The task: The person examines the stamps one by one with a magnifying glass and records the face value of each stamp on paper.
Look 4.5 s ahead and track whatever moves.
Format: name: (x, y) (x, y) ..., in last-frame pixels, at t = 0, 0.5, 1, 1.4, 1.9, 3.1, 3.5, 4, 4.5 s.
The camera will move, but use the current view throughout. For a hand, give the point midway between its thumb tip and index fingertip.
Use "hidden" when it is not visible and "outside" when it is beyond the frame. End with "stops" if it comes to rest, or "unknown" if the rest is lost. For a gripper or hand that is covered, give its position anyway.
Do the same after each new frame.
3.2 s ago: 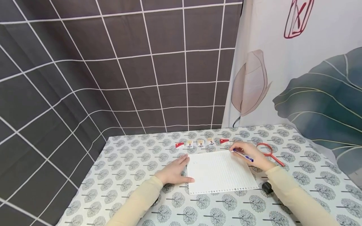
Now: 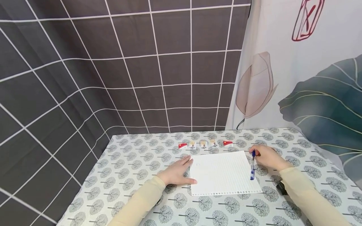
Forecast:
red magnifying glass: (274, 156) (274, 156) (274, 156) (274, 159) (278, 158) (279, 152) (276, 150) (272, 149) (267, 139)
right hand: (256, 156) (263, 152) (277, 155) (280, 158) (282, 163) (283, 157) (278, 154) (274, 153) (270, 143)

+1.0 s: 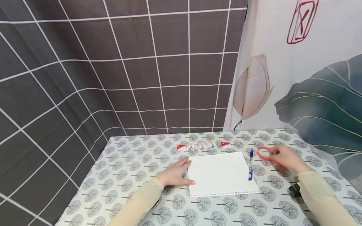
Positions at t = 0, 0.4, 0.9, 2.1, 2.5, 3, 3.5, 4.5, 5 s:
red magnifying glass: (270, 159) (271, 158) (274, 157) (275, 151) (272, 149) (268, 148) (263, 139) (234, 133) (216, 136)
left hand: (195, 172) (195, 171) (196, 170) (195, 166) (194, 165) (193, 161) (194, 157) unknown
right hand: (274, 155) (277, 158) (278, 163) (280, 158) (275, 154) (271, 153) (267, 144) (237, 138) (219, 141)

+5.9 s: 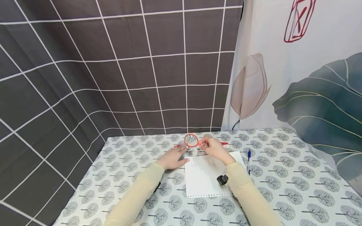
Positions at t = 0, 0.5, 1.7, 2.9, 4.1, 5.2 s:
red magnifying glass: (196, 144) (194, 147) (193, 149) (197, 146) (223, 132) (265, 147)
right hand: (203, 147) (202, 151) (202, 155) (205, 150) (234, 133) (275, 147)

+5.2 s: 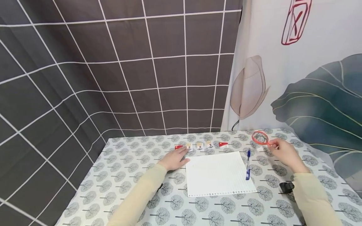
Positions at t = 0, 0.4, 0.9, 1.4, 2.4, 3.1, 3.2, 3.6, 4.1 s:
red magnifying glass: (266, 143) (273, 151) (267, 151) (265, 151) (260, 151) stops
right hand: (274, 147) (280, 156) (281, 162) (280, 165) (263, 153) (254, 156) (253, 156) (251, 155) (250, 156)

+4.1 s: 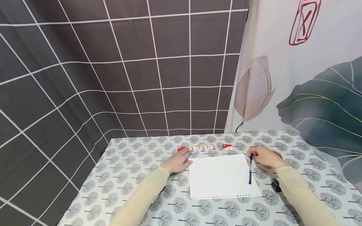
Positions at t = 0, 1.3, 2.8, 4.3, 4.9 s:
blue ballpoint pen: (251, 168) (251, 169) (245, 166) (227, 150) (225, 138)
left hand: (194, 157) (195, 158) (202, 162) unknown
right hand: (255, 159) (255, 160) (257, 157) (242, 153) (230, 150)

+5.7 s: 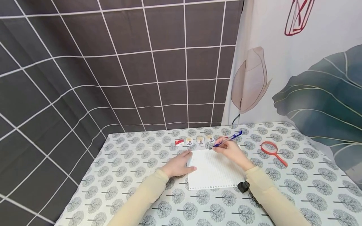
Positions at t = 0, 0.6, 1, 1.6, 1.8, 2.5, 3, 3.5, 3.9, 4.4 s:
blue ballpoint pen: (227, 140) (217, 144) (213, 146) stops
right hand: (216, 148) (210, 154) (207, 154) (205, 156) (204, 157) (205, 157) (205, 156) (206, 157) stops

